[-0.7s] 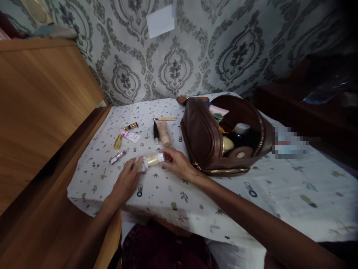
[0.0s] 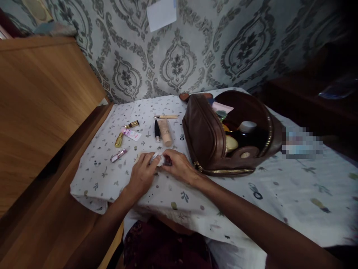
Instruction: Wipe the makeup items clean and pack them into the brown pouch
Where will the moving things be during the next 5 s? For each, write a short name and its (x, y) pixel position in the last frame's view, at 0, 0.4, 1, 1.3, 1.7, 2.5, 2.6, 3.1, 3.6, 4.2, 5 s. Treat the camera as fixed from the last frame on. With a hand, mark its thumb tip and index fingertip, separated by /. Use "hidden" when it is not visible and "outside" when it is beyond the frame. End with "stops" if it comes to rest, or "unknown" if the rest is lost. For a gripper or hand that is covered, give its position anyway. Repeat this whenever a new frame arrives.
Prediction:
white wipe: (156, 159) (138, 159) (158, 160) (145, 159) (136, 157) (139, 158) (134, 156) (154, 162) (140, 156) (158, 162) (147, 157)
cream tube with white cap: (156, 159) (151, 160) (150, 158) (152, 161) (151, 161) (152, 161) (151, 160) (146, 158) (155, 161) (151, 157) (156, 158)
left hand: (153, 163)/(160, 157) (134, 162)/(142, 156) (152, 165)/(161, 157) (138, 160)/(147, 152) (133, 160)/(141, 153) (136, 164)/(144, 152) (132, 162)/(140, 151) (150, 168)/(159, 157) (137, 161)/(145, 150) (151, 168)/(160, 156) (142, 164)/(152, 151)
right hand: (161, 165)/(163, 160) (161, 166)/(161, 161) (160, 166)/(161, 163) (160, 167)/(160, 162) (160, 165)/(158, 159) (159, 167)/(162, 165) (159, 166)/(161, 163) (158, 159)/(157, 157) (160, 157)/(164, 164) (162, 166)/(162, 160) (160, 161)/(159, 157)

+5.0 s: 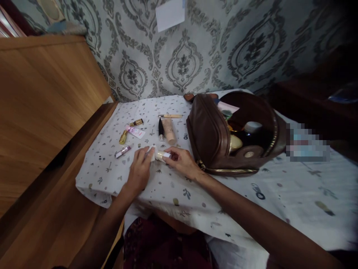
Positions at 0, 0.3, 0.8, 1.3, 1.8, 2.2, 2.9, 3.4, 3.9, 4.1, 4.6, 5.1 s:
white wipe: (151, 154) (152, 152) (144, 145) (173, 154) (236, 98) (237, 107) (193, 113) hidden hidden hidden (149, 162) (128, 169)
cream tube with white cap: (160, 155) (161, 155) (156, 145) (186, 125) (282, 59) (225, 92) (229, 98) hidden hidden hidden hidden hidden
slim golden tube with metallic cap: (171, 116) (171, 116) (171, 116) (171, 116) (171, 116) (171, 116) (171, 116) (171, 116) (169, 117) (164, 112) (150, 138) (146, 162)
left hand: (146, 160)/(156, 148) (148, 158)/(157, 145) (153, 149)/(139, 133) (181, 139)/(178, 131) (225, 108)/(241, 101) (227, 111)/(240, 107) (195, 112)/(207, 107) (160, 116)/(165, 115) (166, 120)/(164, 117) (157, 117)/(157, 115) (157, 144)/(155, 145) (130, 160)/(130, 151)
right hand: (164, 158)/(163, 154) (163, 154)/(161, 150) (166, 156)/(160, 149) (206, 147)/(201, 124) (289, 59)/(294, 46) (224, 94)/(219, 88) (246, 101)/(248, 113) (251, 97)/(237, 101) (220, 156)/(201, 157) (191, 166)/(182, 170) (153, 158)/(154, 154) (160, 167)/(160, 167)

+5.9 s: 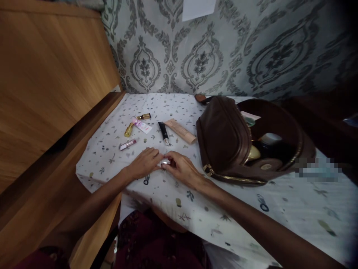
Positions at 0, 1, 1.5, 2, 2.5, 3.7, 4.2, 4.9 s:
white wipe: (161, 162) (158, 147) (148, 151) (163, 151) (167, 158) (230, 139) (211, 151) (190, 164)
slim golden tube with metallic cap: (158, 161) (164, 155) (163, 155) (163, 140) (178, 140) (343, 160) (328, 167) (218, 143)
left hand: (164, 166)/(159, 161) (160, 152)/(158, 141) (149, 152)/(147, 149) (168, 138)/(167, 145) (173, 148)/(168, 159) (242, 117)/(226, 137) unknown
right hand: (164, 164)/(165, 162) (171, 154)/(172, 158) (170, 154)/(173, 160) (177, 150)/(178, 153) (178, 150)/(175, 151) outside/(357, 152) (267, 169)/(254, 160) (210, 161)/(206, 161)

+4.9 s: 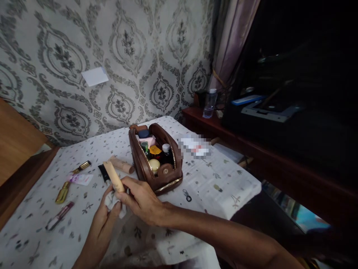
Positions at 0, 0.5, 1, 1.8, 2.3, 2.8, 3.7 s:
white wipe: (114, 203) (115, 196) (125, 155) (148, 149) stops
slim golden tube with metallic cap: (114, 178) (118, 184) (146, 183) (173, 107) (147, 118) (139, 136) (141, 132)
left hand: (121, 201)/(116, 183) (116, 187)/(119, 177) (131, 146)/(134, 140) (150, 148)/(154, 141) unknown
right hand: (116, 195)/(117, 194) (124, 199)/(125, 196) (153, 200)/(156, 206) (165, 115)/(163, 116) (140, 123)/(144, 128) (139, 132)/(142, 137) (146, 131)/(148, 135)

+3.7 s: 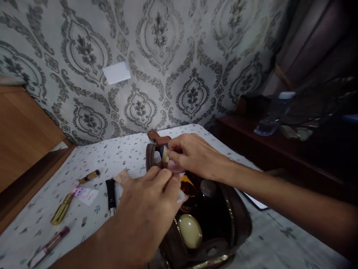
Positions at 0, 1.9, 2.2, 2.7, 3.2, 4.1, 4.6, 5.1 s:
white wipe: (181, 197) (113, 161) (107, 194) outside (73, 262) (79, 245) (87, 236) (98, 236)
black tube with silver cap: (111, 196) (111, 196) (108, 190) (89, 254) (102, 262) (93, 222) (102, 219) (76, 252)
left hand: (180, 192)/(181, 177) (118, 164)/(118, 158) (110, 200)/(107, 189) outside/(87, 247) outside/(93, 244) (72, 219)/(94, 208) (96, 235)/(100, 231) (100, 232)/(107, 217)
right hand: (173, 155)/(176, 164) (170, 199)/(175, 211) outside outside/(89, 239) outside/(91, 264) (92, 241)/(99, 233) (95, 237)/(104, 241) (84, 252)/(102, 244)

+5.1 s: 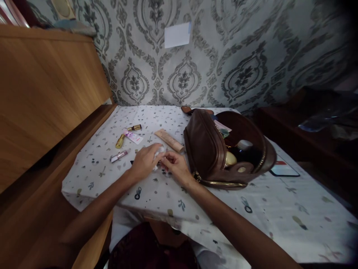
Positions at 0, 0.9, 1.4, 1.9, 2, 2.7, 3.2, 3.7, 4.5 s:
white wipe: (159, 156) (133, 150) (134, 149) (156, 167) (155, 168) (155, 160) (151, 160) (139, 152) hidden
black tube with silver cap: (147, 160) (148, 156) (149, 147) (147, 146) (147, 145) (152, 144) (147, 147) (146, 152) (146, 152)
left hand: (163, 153)/(163, 149) (134, 135)/(138, 143) (130, 135)/(137, 140) (163, 157)/(165, 160) (161, 154)/(164, 160) (164, 160)/(163, 158) (161, 158)/(157, 154) (141, 143)/(140, 141) unknown
right hand: (158, 157)/(162, 160) (162, 156)/(164, 159) (162, 156)/(164, 157) (158, 157)/(160, 162) (158, 157)/(159, 162) (161, 155)/(163, 155) (160, 161)/(157, 154) (157, 164)/(155, 158) (155, 161)/(157, 166)

